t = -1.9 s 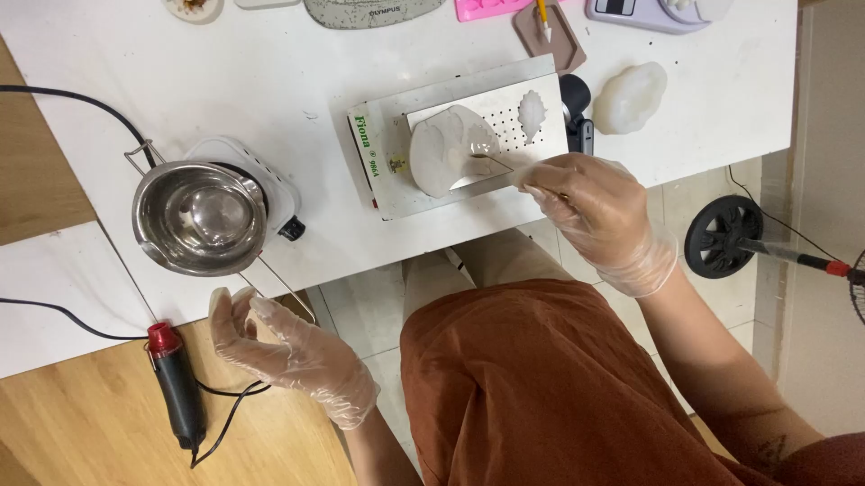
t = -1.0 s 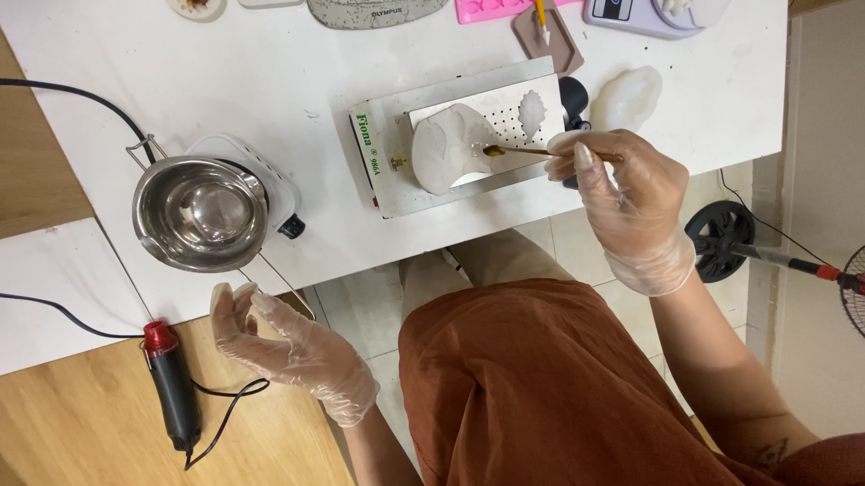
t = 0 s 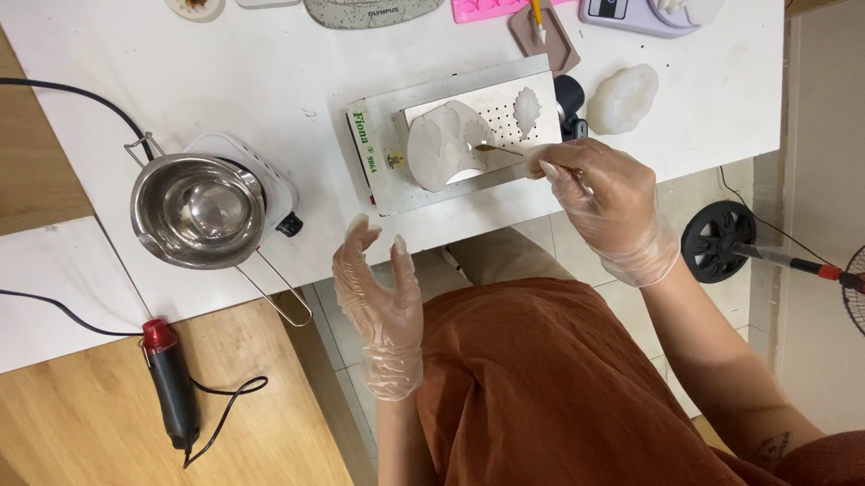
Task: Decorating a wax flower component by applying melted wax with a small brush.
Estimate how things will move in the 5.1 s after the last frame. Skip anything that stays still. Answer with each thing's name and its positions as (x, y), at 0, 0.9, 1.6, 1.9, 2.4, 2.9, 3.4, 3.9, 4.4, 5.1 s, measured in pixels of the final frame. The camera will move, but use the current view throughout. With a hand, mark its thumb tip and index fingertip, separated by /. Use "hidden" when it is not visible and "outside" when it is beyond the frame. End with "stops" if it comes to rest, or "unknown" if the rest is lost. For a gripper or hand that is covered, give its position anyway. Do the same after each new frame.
small gold long-handled spoon: (527, 157) (529, 155) (531, 158) (536, 155) (531, 153) (528, 156) (545, 139) (533, 140) (539, 149) (526, 127)
left hand: (400, 240)/(362, 218) (378, 247)/(340, 228) (378, 248)/(341, 229) (379, 250)/(340, 230) (379, 250)/(343, 229) stops
right hand: (541, 166)/(540, 163) (540, 163)/(540, 161) (541, 164)/(543, 161) (549, 156)/(551, 160) (540, 157)/(540, 158) (536, 160)/(537, 159) (563, 133)/(562, 131) (550, 151)/(542, 145) (555, 166)/(552, 161) (544, 136)/(542, 141)

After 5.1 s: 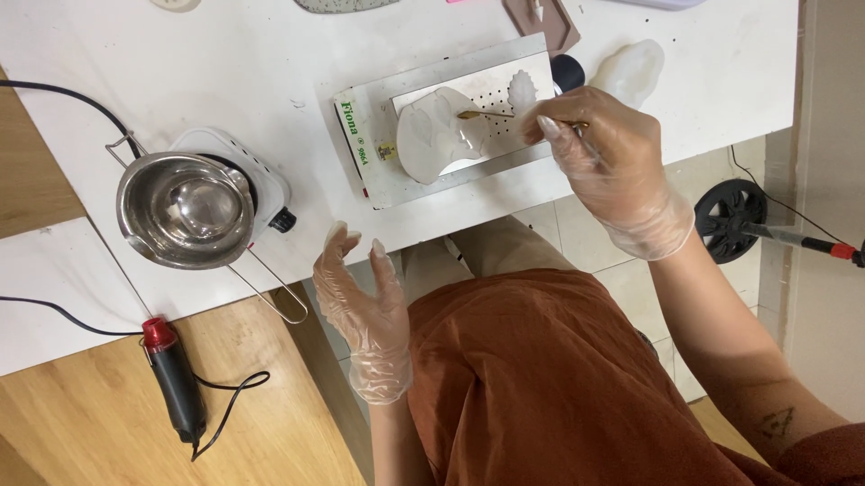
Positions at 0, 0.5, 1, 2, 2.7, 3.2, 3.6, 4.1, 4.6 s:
small gold long-handled spoon: (519, 117) (519, 123) (524, 139) (532, 142) (532, 145) (529, 152) (529, 155) (535, 146) (539, 144)
right hand: (538, 127)/(537, 132) (533, 136)/(534, 127) (540, 150)/(542, 145) (546, 153)/(546, 149) (545, 156)/(544, 155) (541, 165)/(538, 164) (540, 170)/(538, 166) (555, 154)/(551, 153) (559, 152)/(555, 152)

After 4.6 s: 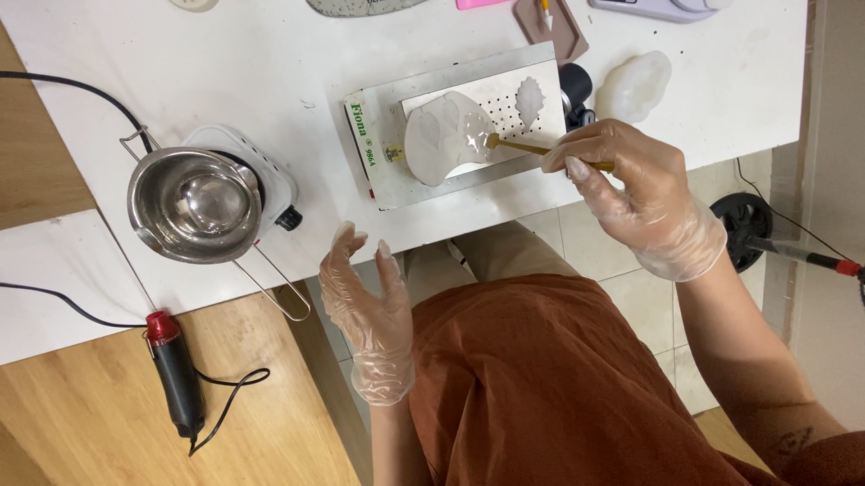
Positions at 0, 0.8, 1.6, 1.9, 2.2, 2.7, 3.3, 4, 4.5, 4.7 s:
right hand: (567, 162)/(563, 161) (564, 156)/(565, 152) (566, 156)/(568, 156) (563, 166)/(564, 162) (562, 162)/(564, 155) (559, 168)/(562, 149) (565, 167)/(567, 156) (566, 174)/(571, 164) (564, 176)/(568, 162) (568, 181)/(570, 170)

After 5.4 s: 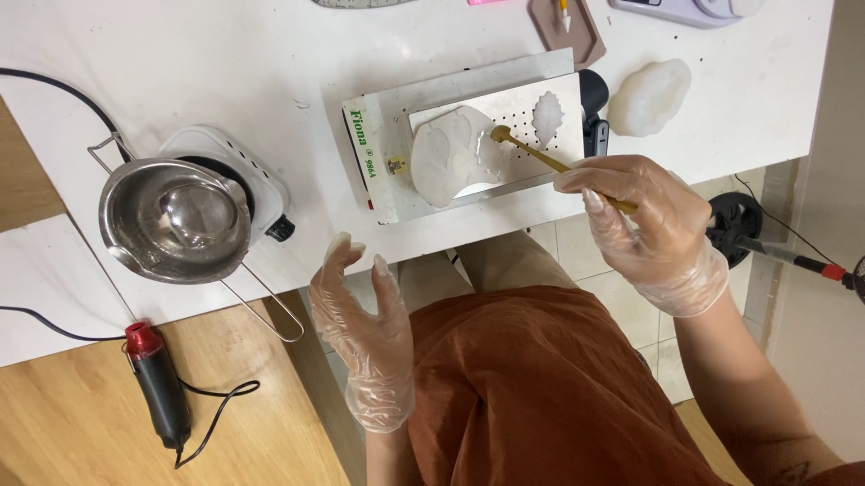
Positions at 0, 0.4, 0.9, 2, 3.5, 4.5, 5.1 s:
small gold long-handled spoon: (561, 167) (554, 173) (538, 168) (556, 164) (545, 155) (570, 143) (551, 139)
left hand: (380, 261)/(343, 238) (380, 263)/(340, 241) (376, 264)/(334, 241) (373, 266)/(332, 246) (374, 267)/(332, 246) (373, 274)/(332, 253) (373, 281)/(332, 263)
right hand: (578, 189)/(581, 175) (575, 189)/(617, 177) (537, 200)/(542, 177) (571, 183)/(573, 163) (560, 156)/(564, 151) (595, 144)/(584, 140) (566, 138)/(566, 130)

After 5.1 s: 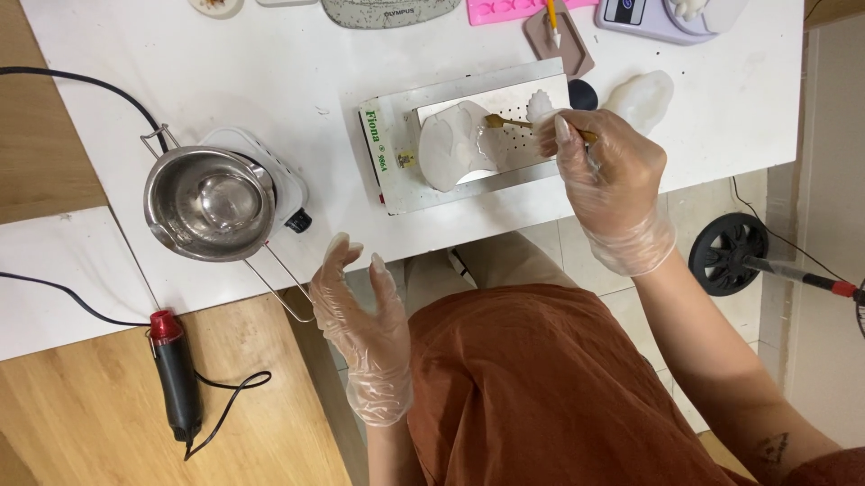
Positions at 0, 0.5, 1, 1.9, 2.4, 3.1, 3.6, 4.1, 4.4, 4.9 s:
small gold long-handled spoon: (538, 127) (557, 151) (541, 165) (527, 176) (526, 180) (523, 183) (518, 188) (517, 191) (533, 186) (528, 170)
left hand: (377, 258)/(341, 237) (375, 258)/(340, 236) (377, 259)/(342, 237) (374, 259)/(340, 238) (374, 261)/(339, 242) (373, 261)/(338, 241) (372, 262)/(337, 242) (374, 260)/(338, 240) (375, 261)/(339, 242) (367, 266)/(325, 246)
right hand: (551, 125)/(551, 120) (579, 152)/(571, 149) (561, 162)/(562, 159) (544, 180)/(544, 174) (539, 187)/(543, 178) (533, 194)/(533, 180) (528, 199)/(535, 183) (527, 203)/(533, 183) (547, 191)/(553, 181) (625, 131)/(593, 141)

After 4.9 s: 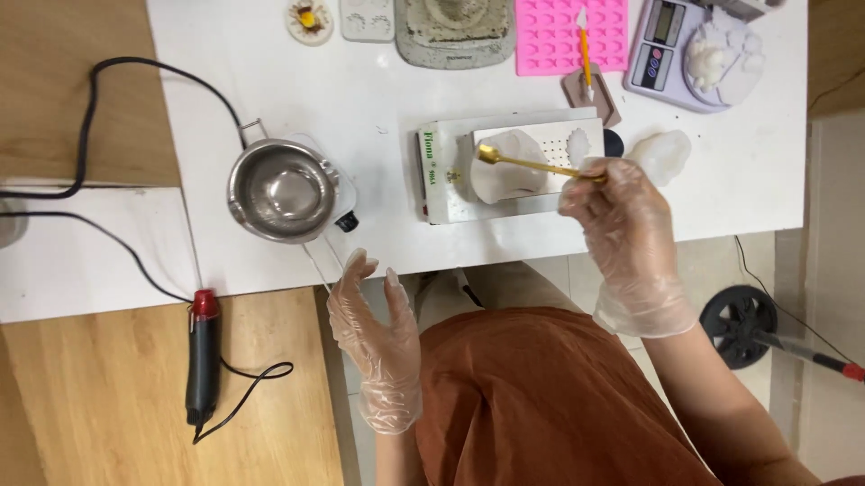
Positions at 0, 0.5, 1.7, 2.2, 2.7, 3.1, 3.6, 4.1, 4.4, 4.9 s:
small gold long-handled spoon: (541, 166) (415, 180) (361, 147) stops
small translucent leaf-shaped silicone mold: (578, 146) (578, 146) (578, 146) (578, 146) (578, 146) (607, 67) outside outside outside outside
left hand: (392, 274)/(359, 251) (381, 297)/(356, 282) (392, 311)/(340, 272) unknown
right hand: (615, 165)/(590, 173) (452, 163)/(441, 170) (511, 198)/(491, 196) (636, 94)/(617, 98) (571, 76)/(555, 80) (557, 107)/(555, 65) (658, 18)/(637, 19) outside outside outside

